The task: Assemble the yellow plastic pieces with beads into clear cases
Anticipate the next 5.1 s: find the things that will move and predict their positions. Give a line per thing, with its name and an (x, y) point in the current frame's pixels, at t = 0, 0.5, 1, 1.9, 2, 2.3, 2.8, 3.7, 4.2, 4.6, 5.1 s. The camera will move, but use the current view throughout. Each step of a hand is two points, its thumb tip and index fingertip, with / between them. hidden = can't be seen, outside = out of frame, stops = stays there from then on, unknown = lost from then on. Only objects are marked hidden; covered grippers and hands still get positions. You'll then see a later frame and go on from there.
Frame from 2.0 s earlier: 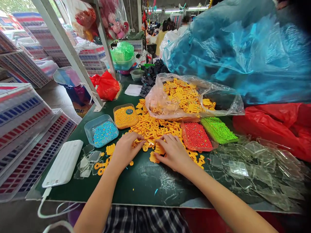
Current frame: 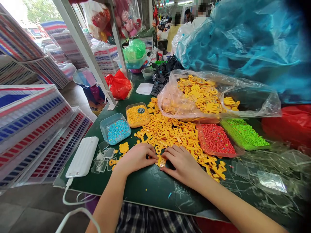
left hand: (154, 161)/(158, 163) (152, 159)/(155, 161) (158, 162)/(153, 158) (121, 122)/(122, 123) (124, 127)/(124, 125) (126, 129)/(124, 129) (124, 126)/(122, 126) (165, 154)/(163, 154) (164, 155)/(165, 155) (163, 150)/(161, 152) (123, 123)/(122, 124)
right hand: (160, 168)/(163, 160) (160, 167)/(161, 164) (160, 165)/(163, 156) (162, 159)/(163, 154) (162, 159)/(163, 154) (162, 160)/(164, 154) (161, 163)/(163, 156) (161, 164)/(164, 157) (161, 164)/(166, 159) (161, 164)/(165, 156) (160, 164)/(164, 157)

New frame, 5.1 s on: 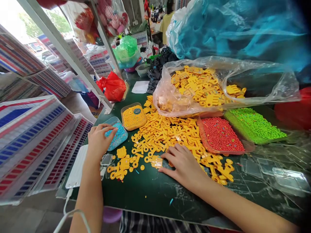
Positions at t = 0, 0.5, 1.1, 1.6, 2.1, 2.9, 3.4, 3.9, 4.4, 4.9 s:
left hand: (117, 128)/(117, 129) (142, 120)/(141, 122) (139, 119)/(137, 120) (159, 157)/(159, 157) (160, 163)/(163, 159) (137, 121)/(134, 121) (153, 136)/(152, 138) (160, 160)/(163, 159) (160, 154)/(162, 151) (224, 138)/(221, 136)
right hand: (159, 169)/(162, 160) (159, 170)/(163, 160) (159, 170)/(163, 160) (159, 169)/(162, 161) (161, 169)/(163, 167) (161, 169)/(166, 163) (161, 171)/(165, 165) (160, 171)/(166, 166) (152, 191)/(164, 181) outside/(157, 210)

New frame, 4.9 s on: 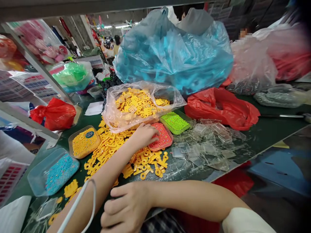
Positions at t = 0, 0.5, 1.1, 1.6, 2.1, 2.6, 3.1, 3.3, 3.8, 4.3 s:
left hand: (158, 140)/(157, 138) (158, 139)/(157, 138) (155, 145)/(154, 147) (160, 138)/(156, 140) (117, 156)/(125, 154) (113, 184)/(116, 184) (114, 184)/(118, 181) (111, 182)/(116, 179) (115, 182)/(119, 176) (110, 181)/(116, 175)
right hand: outside/(107, 232) outside/(110, 221) (163, 148)/(160, 148) (177, 124)/(178, 120) (179, 125)/(182, 123) (180, 121)/(180, 122) (122, 179)/(125, 180) (118, 187)/(123, 187) (119, 186)/(121, 186) (117, 186)/(121, 186)

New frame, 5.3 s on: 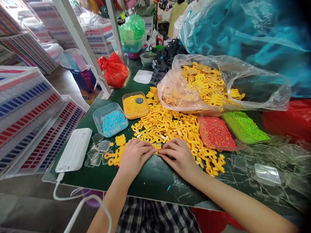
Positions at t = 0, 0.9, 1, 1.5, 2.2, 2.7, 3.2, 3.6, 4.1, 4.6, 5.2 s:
clear plastic cover: hidden hidden hidden hidden hidden hidden (256, 146) (251, 153) (169, 150) (159, 151) (159, 150)
left hand: (155, 150)/(154, 151) (155, 150)/(156, 152) (154, 151)/(156, 153) (156, 153)/(158, 156) (155, 150)/(152, 153) (208, 143)/(194, 149) (248, 147)/(245, 139) (241, 168)/(238, 149) (170, 164)/(168, 149) (157, 157)/(154, 146) (157, 156)/(155, 146)
right hand: (158, 154)/(157, 154) (161, 153)/(160, 153) (160, 154)/(160, 155) (159, 157)/(158, 156) (213, 127)/(211, 137) (283, 125)/(277, 123) (263, 145)/(256, 147) (273, 160)/(253, 162) (168, 150)/(174, 155) (163, 159)/(163, 146) (163, 158)/(161, 147)

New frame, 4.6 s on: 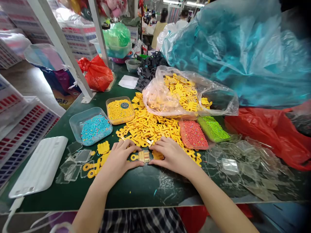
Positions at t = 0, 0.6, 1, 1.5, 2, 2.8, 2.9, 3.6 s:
yellow slotted plastic base: (144, 157) (144, 156) (144, 155) (144, 157) (144, 157) (151, 164) (154, 166) hidden
yellow ring-handled plunger: (135, 157) (135, 157) (135, 157) (135, 157) (135, 158) (140, 165) (143, 167) hidden
clear plastic cover: (144, 156) (144, 155) (144, 155) (144, 157) (144, 157) (151, 163) (155, 166) hidden
left hand: (143, 163)/(140, 152) (143, 161)/(141, 151) (144, 163)/(141, 151) (144, 163)/(141, 152) (142, 164)/(142, 152) (150, 171)/(149, 159) (152, 174)/(152, 160) (135, 151)/(139, 145)
right hand: (148, 164)/(149, 151) (149, 163)/(147, 152) (149, 162)/(147, 151) (149, 162)/(147, 152) (149, 162)/(146, 152) (152, 171)/(150, 161) (154, 171)/(152, 163) (173, 120)/(170, 117)

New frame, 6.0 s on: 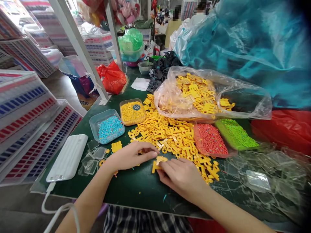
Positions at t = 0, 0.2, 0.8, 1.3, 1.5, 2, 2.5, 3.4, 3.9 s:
yellow slotted plastic base: (161, 161) (164, 159) (162, 163) (159, 160) (158, 160) (157, 161) (155, 162) (149, 167) (149, 167)
yellow ring-handled plunger: hidden hidden (151, 154) (148, 151) (152, 156) (152, 157) (147, 159) (139, 166) (139, 166)
left hand: (159, 156)/(161, 157) (160, 161)/(160, 156) (150, 153)/(152, 152) (151, 152)/(150, 153) (153, 155)/(154, 158) (150, 160)/(155, 163) (154, 163)/(155, 157) (102, 113)/(106, 112) (119, 128)/(116, 126)
right hand: (160, 166)/(162, 171) (162, 159)/(163, 164) (167, 170)/(167, 157) (160, 164)/(162, 158) (158, 164)/(161, 157) (157, 165)/(160, 158) (155, 165)/(157, 160) (153, 171)/(152, 164) (151, 172)/(150, 164)

